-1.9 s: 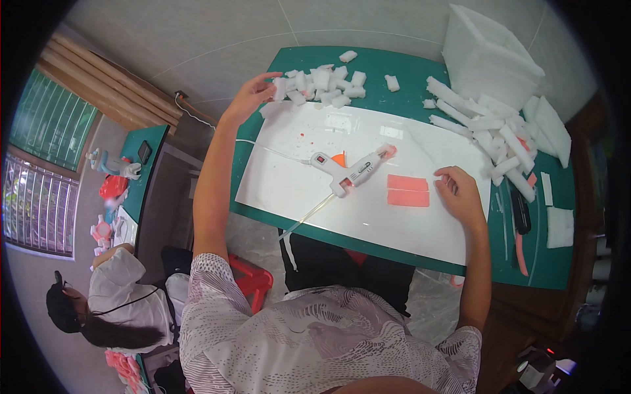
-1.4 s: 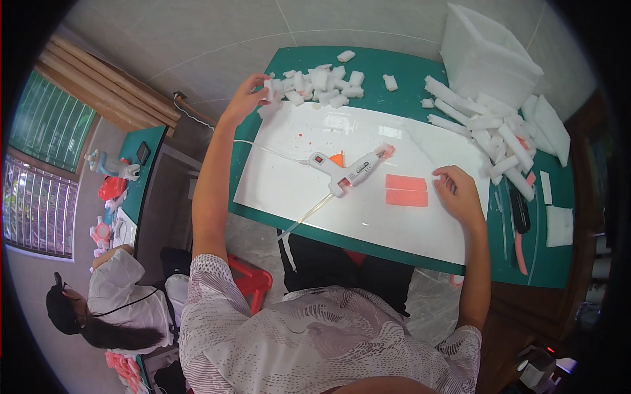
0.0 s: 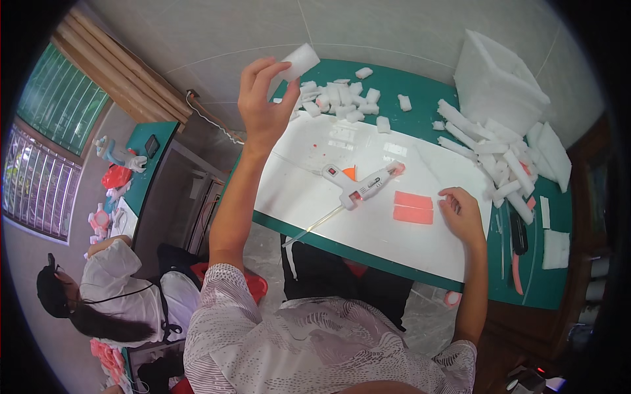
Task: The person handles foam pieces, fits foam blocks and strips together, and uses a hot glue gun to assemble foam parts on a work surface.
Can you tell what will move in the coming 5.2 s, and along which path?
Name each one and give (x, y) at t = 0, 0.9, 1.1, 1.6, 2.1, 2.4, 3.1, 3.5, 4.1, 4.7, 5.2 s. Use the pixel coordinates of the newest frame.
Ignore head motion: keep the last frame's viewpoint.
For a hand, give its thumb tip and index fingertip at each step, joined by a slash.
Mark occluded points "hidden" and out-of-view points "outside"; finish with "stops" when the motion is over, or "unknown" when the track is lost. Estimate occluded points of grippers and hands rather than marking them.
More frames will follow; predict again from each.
white foam block: (299, 62) (286, 74) (280, 75) (283, 97) (283, 103) stops
white foam block: (288, 117) (288, 117) (288, 117) (288, 117) (288, 117) (292, 119) (303, 96) hidden hidden hidden hidden
small white foam piece: (373, 96) (373, 96) (373, 96) (373, 96) (373, 96) (373, 96) (373, 96) (373, 96) (379, 87) (369, 88) (369, 83)
left hand: (295, 79)/(286, 64) (286, 93)/(251, 70) (280, 93)/(249, 72) (292, 93)/(290, 95) (281, 117)/(277, 113) (285, 121)/(283, 114) (307, 100)/(310, 90) (359, 87)/(365, 84) (382, 87)/(376, 82) (363, 99)/(376, 77) (350, 84)/(371, 73)

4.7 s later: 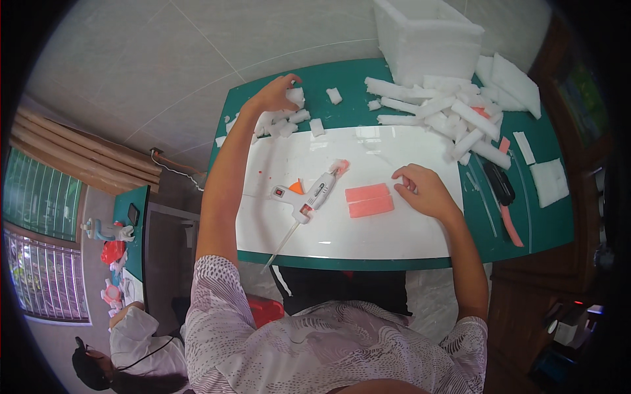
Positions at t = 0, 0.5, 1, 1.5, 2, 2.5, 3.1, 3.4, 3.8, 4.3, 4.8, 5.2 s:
white foam block: hidden hidden hidden (287, 241) (277, 243) (284, 251) (299, 240) (344, 237) (393, 228) (419, 224) (356, 166) (353, 163)
white foam block: hidden hidden (274, 104) (334, 232) (416, 215) (415, 163) (421, 148) (433, 148) stops
left hand: (296, 108)/(302, 81) (279, 99)/(295, 80) (273, 106)/(278, 91) (328, 237)/(323, 212) (299, 236)/(293, 225) (304, 254)/(299, 233) (320, 242)/(308, 221) (348, 238)/(345, 218) (297, 215)/(303, 200) (279, 196)/(296, 180) (292, 199)/(300, 183) (292, 198)/(299, 187)
right hand: (401, 189)/(398, 180) (401, 189)/(399, 180) (400, 186)/(397, 176) (355, 249)/(339, 214) (421, 224)/(420, 205) (423, 177)/(418, 154) (432, 161)/(423, 133) (394, 230)/(390, 196) (400, 236)/(401, 213) (420, 230)/(426, 208) (366, 168)/(365, 150) (363, 164)/(361, 148)

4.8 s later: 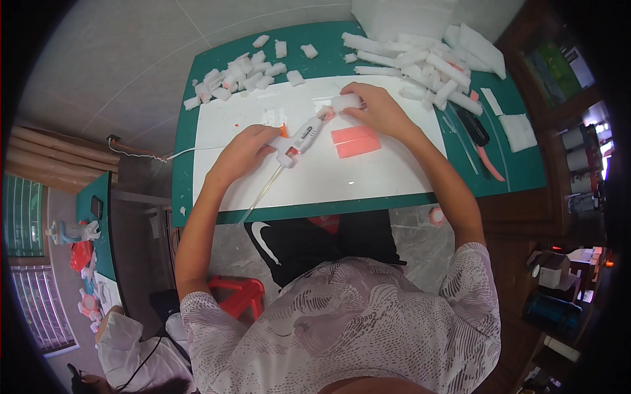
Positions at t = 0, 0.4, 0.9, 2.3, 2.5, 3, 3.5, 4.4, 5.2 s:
white hot glue gun: (296, 141) (296, 141) (274, 139) (225, 130) (228, 131) (230, 131) stops
white foam block: (346, 102) (343, 101) (340, 103) (329, 82) (340, 87) hidden hidden hidden hidden
small pink foam scrap: (327, 113) (327, 113) (321, 114) (315, 82) (323, 88) (327, 93) (330, 87) stops
left hand: (271, 151)/(279, 133) (271, 149)/(278, 137) (250, 154)/(254, 138) (219, 157)/(228, 141) (221, 160)/(229, 144) unknown
right hand: (348, 112)/(345, 95) (344, 110)/(340, 95) (342, 112)/(338, 97) (319, 90)/(326, 79) (328, 88)/(337, 78) (332, 96)/(331, 86) (342, 85)/(331, 69) (357, 58)/(353, 57) (372, 61)/(371, 60)

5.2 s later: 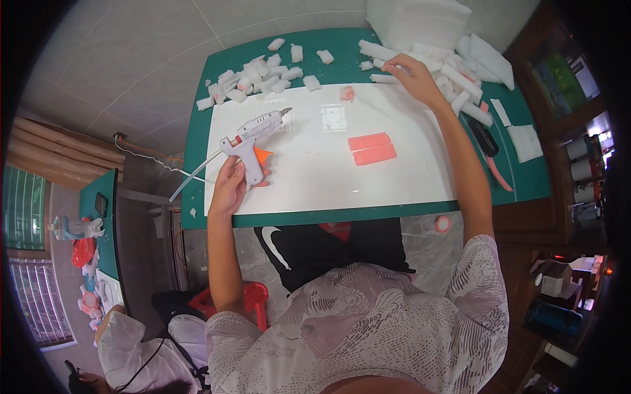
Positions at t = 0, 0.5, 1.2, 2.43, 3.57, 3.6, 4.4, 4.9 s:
white hot glue gun: (247, 135) (247, 135) (262, 92) (271, 96) (281, 100) (281, 100) (289, 100) (284, 100)
small pink foam scrap: (347, 94) (347, 94) (347, 94) (347, 94) (348, 69) (348, 68) (358, 73) (358, 73)
left hand: (240, 162)/(248, 147) (242, 164)/(249, 149) (269, 110)/(270, 103) (278, 113)/(277, 107) (284, 114)/(283, 111) stops
right hand: (388, 70)/(387, 69) (385, 78)/(388, 74) (387, 83)/(398, 85) (359, 76)/(353, 73) (350, 70)/(358, 75) (350, 69)/(357, 74) (350, 67)/(362, 65) (359, 52)/(363, 52)

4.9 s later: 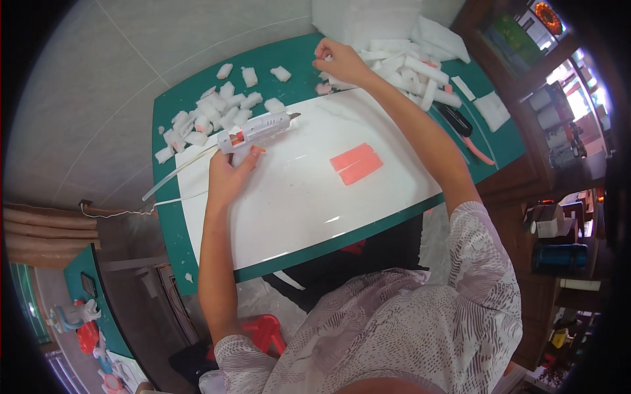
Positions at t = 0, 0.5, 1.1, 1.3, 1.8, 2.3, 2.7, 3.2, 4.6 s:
white hot glue gun: (248, 133) (247, 134) (250, 137) (250, 137) (250, 136) (252, 138) (251, 137) (251, 138) (256, 144)
white foam block: hidden (390, 71) (427, 133) (426, 143) (427, 154) (424, 156) (420, 157) (419, 160) (382, 145)
left hand: (256, 152)/(249, 143) (255, 152)/(249, 145) (258, 155)/(250, 146) (257, 155)/(250, 146) (256, 154)/(248, 146) (257, 155)/(250, 147) (257, 155)/(249, 146) (257, 156)/(248, 146) (260, 164)/(257, 156)
right hand: (314, 62)/(318, 60) (384, 46)/(388, 51) (417, 104)/(413, 112) (417, 114)/(413, 118) (412, 129)/(407, 126) (415, 126)/(413, 134) (408, 131)/(405, 137) (404, 135)/(400, 134) (354, 128)/(348, 112)

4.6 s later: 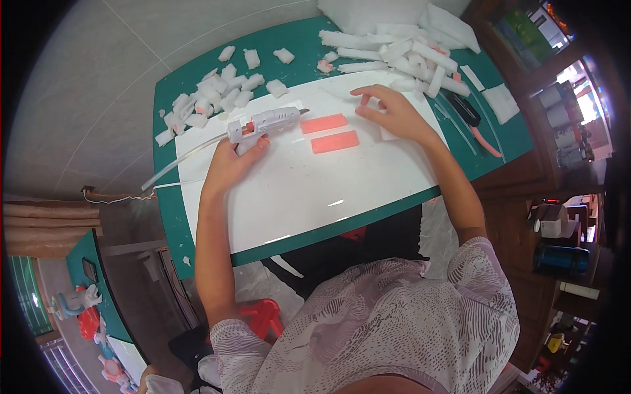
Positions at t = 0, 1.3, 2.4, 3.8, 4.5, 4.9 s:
white hot glue gun: (259, 125) (252, 144) (255, 139) (244, 136) (251, 127) (247, 117)
white foam block: (389, 130) (371, 142) (372, 142) (375, 125) (335, 101) (322, 101)
left hand: (263, 145)/(260, 137) (254, 160)/(253, 154) (257, 156)/(253, 151) (251, 155)/(251, 150) (253, 144)/(251, 137) (251, 136)/(246, 129)
right hand: (361, 112)/(355, 95) (350, 130)/(340, 127) (352, 130)/(341, 126) (360, 108)/(354, 106) (341, 113)/(326, 91) (325, 114)/(315, 93)

